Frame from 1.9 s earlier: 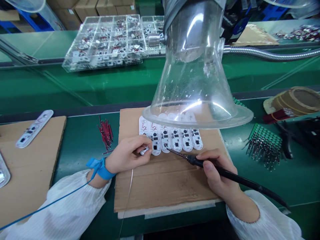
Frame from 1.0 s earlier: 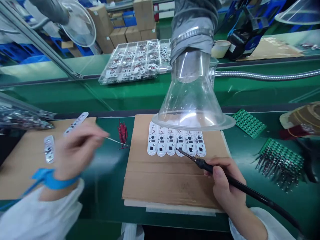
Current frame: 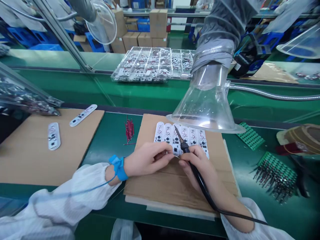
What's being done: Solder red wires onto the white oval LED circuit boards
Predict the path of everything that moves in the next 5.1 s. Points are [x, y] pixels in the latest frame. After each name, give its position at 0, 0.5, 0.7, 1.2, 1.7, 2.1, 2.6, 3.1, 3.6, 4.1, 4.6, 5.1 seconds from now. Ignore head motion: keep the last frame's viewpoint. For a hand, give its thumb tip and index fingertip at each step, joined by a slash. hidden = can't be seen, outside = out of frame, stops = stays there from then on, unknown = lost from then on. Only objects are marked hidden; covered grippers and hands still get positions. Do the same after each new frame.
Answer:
black soldering iron: [193, 167] [202, 165] [201, 161] [207, 170] [207, 170] [205, 169] [203, 168] [201, 168] [198, 167] [195, 168] [192, 169] [191, 168]
silver solder wire: [173, 155] [144, 137] [144, 139] [145, 142] [146, 143] [146, 142] [146, 142] [146, 142] [146, 142] [143, 139] stops
left hand: [169, 155]/[168, 157] [142, 135]/[140, 136] [142, 138]/[140, 139] stops
right hand: [182, 159]/[180, 163] [192, 161]/[187, 159] [194, 161]/[196, 152] [198, 166]/[196, 164] [196, 165]/[194, 164] [196, 164]/[194, 163] [194, 163]/[192, 162] [192, 163]/[191, 162] [189, 163]/[188, 162] [186, 162]/[186, 160] [182, 163]/[182, 162] [181, 164]/[181, 162]

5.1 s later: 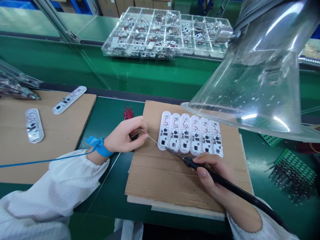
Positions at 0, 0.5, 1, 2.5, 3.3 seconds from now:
black soldering iron: [209, 173] [207, 172] [206, 173] outside outside
panel of six white oval LED boards: [190, 135] [190, 135] [190, 135] [190, 135] [198, 120]
brown cardboard work sheet: [186, 159] [186, 159] [186, 159] [186, 159] [200, 147]
left hand: [146, 134]/[144, 136] [146, 134]/[144, 136] [146, 134]/[144, 136] [130, 131]/[132, 136] [151, 112]/[150, 119]
right hand: [196, 167]/[194, 163] [196, 168]/[193, 162] [194, 171]/[191, 162] outside [289, 151]/[299, 140]

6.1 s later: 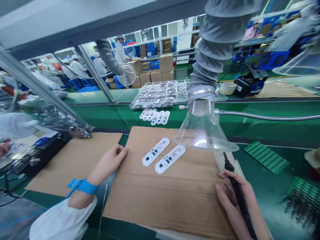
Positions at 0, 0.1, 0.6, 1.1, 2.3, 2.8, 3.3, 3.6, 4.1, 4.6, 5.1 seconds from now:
black soldering iron: hidden [271, 197] [270, 193] [217, 181] [280, 177] [259, 179] [254, 184] [253, 183] [252, 181] [247, 183] [242, 183]
silver solder wire: [127, 148] [145, 155] [170, 169] [180, 171] hidden [164, 175] [164, 175] [166, 172] [164, 174] [164, 175] [163, 167]
brown cardboard work sheet: [170, 183] [191, 186] [205, 184] [202, 186] stops
single white oval LED board: [170, 159] [170, 159] [170, 159] [200, 167] [197, 166] stops
single white oval LED board: [156, 151] [156, 151] [156, 151] [191, 164] [187, 163] stops
left hand: [129, 147]/[125, 154] [146, 150]/[140, 156] [173, 160]/[172, 164] [185, 169]/[188, 171] [180, 157]/[178, 158] [187, 165]/[193, 155] [188, 165]/[194, 155] [190, 162]/[196, 152] [184, 162]/[190, 152] [185, 164]/[185, 166] [177, 153]/[179, 154]

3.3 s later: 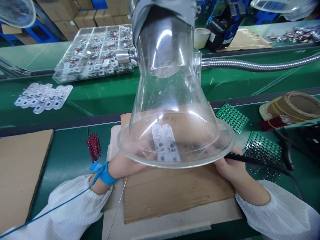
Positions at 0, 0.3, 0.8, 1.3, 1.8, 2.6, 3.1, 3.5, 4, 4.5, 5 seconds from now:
black soldering iron: [231, 156] [230, 156] [231, 156] [225, 158] [220, 160] [216, 159] [215, 159] [218, 159] [211, 159] [206, 161] [220, 165]
silver solder wire: [126, 180] [126, 179] [126, 179] [127, 178] [126, 166] [135, 145] [137, 145] [137, 144] [137, 144] [138, 143] [148, 146]
left hand: [160, 152]/[165, 137] [161, 150]/[168, 134] [155, 149]/[160, 135] [156, 152]/[156, 153] [144, 141]/[147, 140] [141, 147]/[142, 143] [140, 146]/[138, 150] [141, 147]/[141, 145] [140, 147]/[140, 146] [139, 145]/[140, 145] [145, 147]/[145, 148]
right hand: [204, 148]/[204, 147] [203, 148]/[203, 147] [208, 148]/[206, 147] [199, 152]/[199, 149] [200, 152]/[199, 151] [193, 145]/[190, 146] [188, 145]/[184, 143] [195, 147]/[192, 144] [185, 146]/[186, 151] [181, 148]/[181, 159] [213, 156]/[208, 157]

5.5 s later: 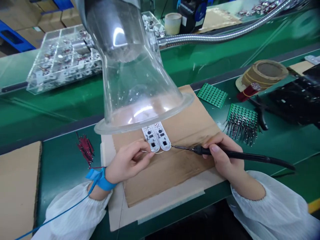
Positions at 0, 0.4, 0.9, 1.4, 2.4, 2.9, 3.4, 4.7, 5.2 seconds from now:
black soldering iron: [218, 152] [215, 153] [215, 153] [212, 153] [200, 148] [199, 150] [200, 150] [196, 152] [195, 152]
silver solder wire: [154, 153] [154, 153] [154, 153] [153, 152] [139, 147] stops
left hand: [150, 153]/[150, 153] [151, 154]/[151, 155] [151, 153]/[151, 155] [150, 153]/[150, 154] [137, 147]/[140, 148] [139, 148]/[136, 150] stops
right hand: [209, 144]/[206, 149] [205, 147]/[203, 149] [204, 146]/[201, 149] [202, 148]/[199, 150] [195, 142]/[192, 145] [192, 144]/[189, 148] [191, 144]/[188, 147] [188, 148]/[185, 149] [187, 149]/[185, 149]

